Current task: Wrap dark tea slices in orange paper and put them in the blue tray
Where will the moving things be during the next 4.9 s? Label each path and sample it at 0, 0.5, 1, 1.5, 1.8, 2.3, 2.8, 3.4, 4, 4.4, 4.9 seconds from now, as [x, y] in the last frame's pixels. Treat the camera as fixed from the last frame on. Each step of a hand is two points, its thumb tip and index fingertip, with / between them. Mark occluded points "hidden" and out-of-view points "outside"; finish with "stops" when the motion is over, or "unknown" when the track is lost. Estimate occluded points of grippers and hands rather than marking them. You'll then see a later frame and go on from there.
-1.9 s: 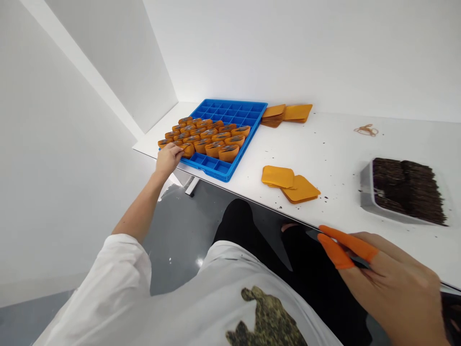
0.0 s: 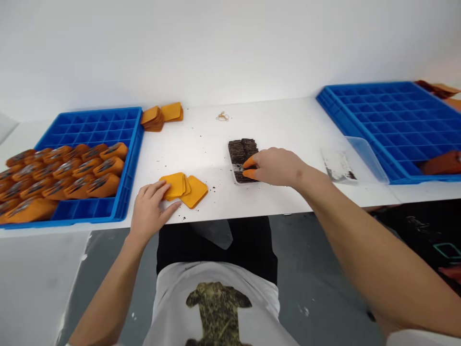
orange paper pouch: [174, 185] [174, 185] [174, 185] [174, 185] [174, 185] [174, 185] [174, 185] [173, 185] [168, 205] [167, 229] [176, 241]
dark tea slice: hidden hidden hidden hidden hidden hidden hidden [276, 164] [273, 202] [207, 245] [194, 240]
left hand: [177, 202]/[173, 184] [176, 200]/[173, 185] [176, 200]/[173, 186] [176, 200]/[172, 188] [176, 200]/[172, 188] [176, 200]/[171, 187] [175, 200]/[171, 187] [169, 193]/[171, 191] [171, 213]/[155, 223] [179, 245]/[166, 237] [181, 247]/[173, 253]

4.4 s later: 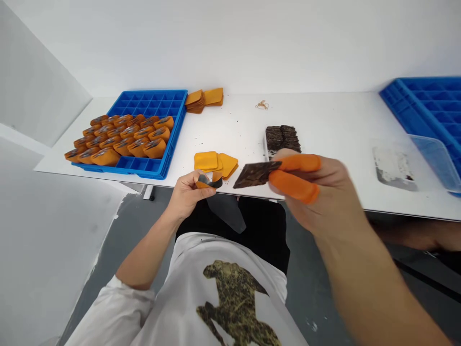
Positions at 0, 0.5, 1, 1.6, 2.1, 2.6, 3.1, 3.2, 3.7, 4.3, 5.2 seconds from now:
orange paper pouch: [208, 181] [214, 191] [217, 186] [219, 188] [223, 197] [224, 198] [165, 177] [128, 159] [125, 161] stops
dark tea slice: [256, 174] [237, 183] [231, 191] [220, 189] hidden hidden hidden hidden hidden hidden hidden
small black-handled metal tool: hidden hidden [278, 204] hidden hidden hidden hidden [248, 214] [263, 209] hidden hidden
left hand: [219, 191]/[203, 190] [218, 197]/[209, 203] [217, 193]/[203, 200] [215, 194]/[211, 197] [213, 197]/[212, 197] [212, 202]/[210, 202] [154, 177]/[157, 179] [123, 163]/[127, 166] [116, 162]/[120, 160] [182, 182]/[181, 181] [213, 168]/[208, 163]
right hand: [257, 180]/[267, 176] [242, 182]/[240, 184] [248, 189]/[241, 196] [250, 191]/[251, 211] [246, 191]/[234, 194] [246, 195]/[235, 197] [225, 204]/[224, 202] [229, 203]/[226, 200] [246, 196]/[241, 192] [280, 160]/[279, 162] [313, 149]/[327, 153]

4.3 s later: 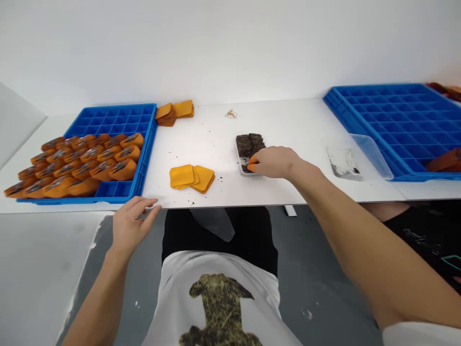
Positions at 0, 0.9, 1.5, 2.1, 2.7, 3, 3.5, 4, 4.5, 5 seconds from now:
orange paper pouch: [181, 175] [184, 174] [180, 169] [189, 203] [192, 203] [192, 204] [196, 211] [204, 213] [207, 216] [207, 220]
dark tea slice: hidden [273, 155] [287, 168] [202, 203] [205, 204] [206, 203] [201, 209] hidden hidden hidden
left hand: [158, 205]/[157, 202] [190, 183]/[185, 177] [176, 171]/[175, 176] [196, 210]/[179, 212] [197, 211]/[183, 213] [198, 212]/[184, 215] [199, 215]/[196, 214] [193, 217]/[192, 214] [193, 221]/[191, 223] [193, 222]/[191, 221]
right hand: [252, 168]/[251, 170] [278, 156]/[290, 158] [294, 171]/[301, 176] [220, 202]/[216, 209] [227, 201]/[239, 219] [231, 201]/[246, 223] [230, 208]/[238, 232] [229, 203]/[225, 213] [235, 205]/[240, 223] [234, 210]/[238, 225]

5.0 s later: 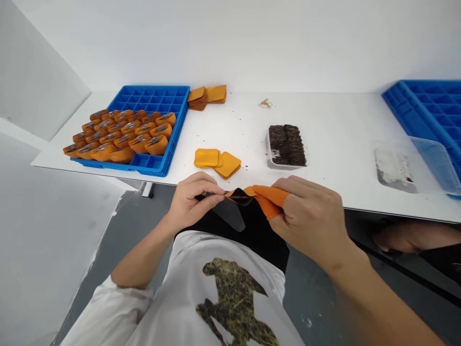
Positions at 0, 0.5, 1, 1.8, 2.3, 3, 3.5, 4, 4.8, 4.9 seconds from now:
orange paper pouch: [239, 194] [236, 200] [236, 206] [125, 153] [124, 157] [132, 149] [139, 143] stops
small black-handled metal tool: hidden hidden hidden [262, 218] [269, 217] [329, 179] hidden hidden hidden hidden
left hand: [224, 196]/[222, 194] [229, 204]/[228, 201] [226, 206]/[228, 205] [113, 152]/[118, 152] [113, 156]/[118, 157] [162, 173]/[156, 154] [206, 170]/[205, 167] [207, 172]/[207, 170] [207, 167]/[204, 164] [209, 164]/[205, 157]
right hand: [268, 189]/[268, 206] [264, 201]/[258, 211] [253, 203]/[245, 208] [247, 205]/[247, 204] [252, 203]/[243, 200] [300, 171]/[300, 173] [265, 158]/[262, 158] [285, 152]/[280, 152] [312, 144]/[321, 148] [314, 147]/[325, 150]

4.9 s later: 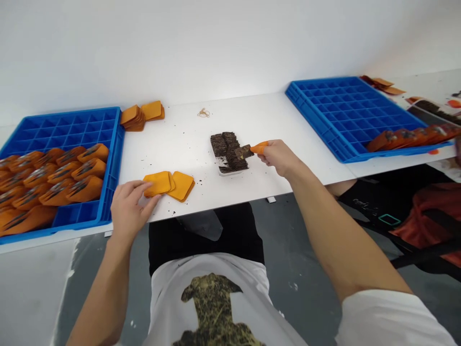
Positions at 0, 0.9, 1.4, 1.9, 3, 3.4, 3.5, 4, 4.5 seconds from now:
orange paper pouch: [158, 183] [156, 179] [151, 194] [172, 209] [185, 222] [184, 225] [188, 231] [187, 233] [187, 239]
dark tea slice: [243, 152] [259, 167] [234, 188] [172, 214] [188, 222] hidden hidden hidden hidden
left hand: [160, 193]/[155, 185] [151, 189]/[153, 190] [152, 202]/[140, 212] [172, 216]/[162, 225] [174, 231]/[174, 230] [175, 235]/[174, 234] [175, 235]/[174, 234] [177, 242]/[177, 240] [180, 244]/[181, 241]
right hand: [249, 152]/[257, 153] [262, 171]/[271, 171] [233, 194]/[249, 188] [186, 207]/[195, 216] [204, 216]/[196, 223] [204, 220]/[195, 227] [204, 222]/[194, 227] [206, 227]/[197, 232] [204, 235]/[198, 240]

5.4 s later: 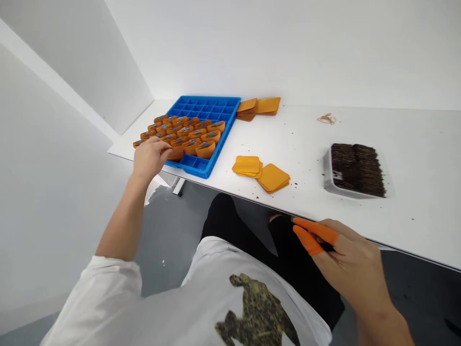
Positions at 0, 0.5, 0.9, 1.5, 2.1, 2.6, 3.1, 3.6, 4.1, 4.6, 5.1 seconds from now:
orange paper pouch: [247, 164] [247, 164] [247, 164] [247, 164] [247, 164] [247, 164] [250, 165] [248, 165] [261, 180] [274, 201] [281, 201]
dark tea slice: hidden hidden hidden hidden hidden hidden [379, 168] [392, 175] [439, 186] [319, 209] [292, 201]
small black-handled metal tool: [326, 246] [335, 249] [338, 253] [336, 250] hidden hidden hidden hidden hidden hidden hidden
left hand: [171, 150]/[173, 152] [172, 149]/[173, 151] [174, 154]/[172, 146] [192, 168]/[183, 147] [249, 177]/[248, 167] [251, 176]/[251, 169] [249, 172]/[251, 169] [245, 170]/[245, 169] [260, 181]/[247, 187] [277, 208]/[249, 206] [278, 207]/[261, 207]
right hand: [302, 226]/[296, 225] [311, 229]/[303, 227] [312, 232]/[306, 229] [314, 230]/[306, 224] [372, 190]/[360, 186] [357, 184]/[346, 188] [399, 169]/[405, 174] [404, 182]/[427, 184] [440, 194]/outside [348, 212]/[341, 217] [341, 214]/[330, 237]

